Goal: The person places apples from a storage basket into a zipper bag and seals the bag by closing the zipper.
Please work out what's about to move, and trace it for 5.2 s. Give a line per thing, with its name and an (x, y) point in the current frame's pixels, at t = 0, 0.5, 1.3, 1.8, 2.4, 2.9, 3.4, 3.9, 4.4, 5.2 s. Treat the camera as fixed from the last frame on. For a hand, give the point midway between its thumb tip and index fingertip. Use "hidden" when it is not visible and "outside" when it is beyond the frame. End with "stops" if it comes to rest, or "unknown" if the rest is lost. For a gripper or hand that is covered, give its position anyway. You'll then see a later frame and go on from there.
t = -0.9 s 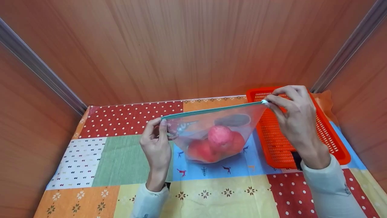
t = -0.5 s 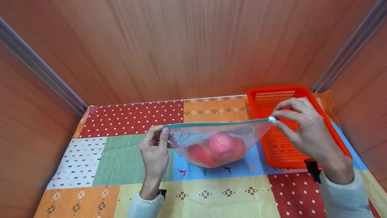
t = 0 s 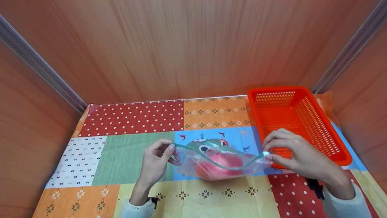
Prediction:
clear zipper bag with apples: (219, 160) (214, 171) (214, 181) (210, 182) (210, 182) (210, 182) (213, 180) (215, 172) (215, 163) (214, 155)
left hand: (173, 147) (177, 164) (171, 189) (174, 167) (181, 146) (183, 146) (181, 146) (179, 134) (178, 124) (179, 117)
right hand: (262, 158) (255, 182) (248, 191) (238, 161) (236, 154) (235, 156) (234, 149) (234, 134) (233, 123) (229, 117)

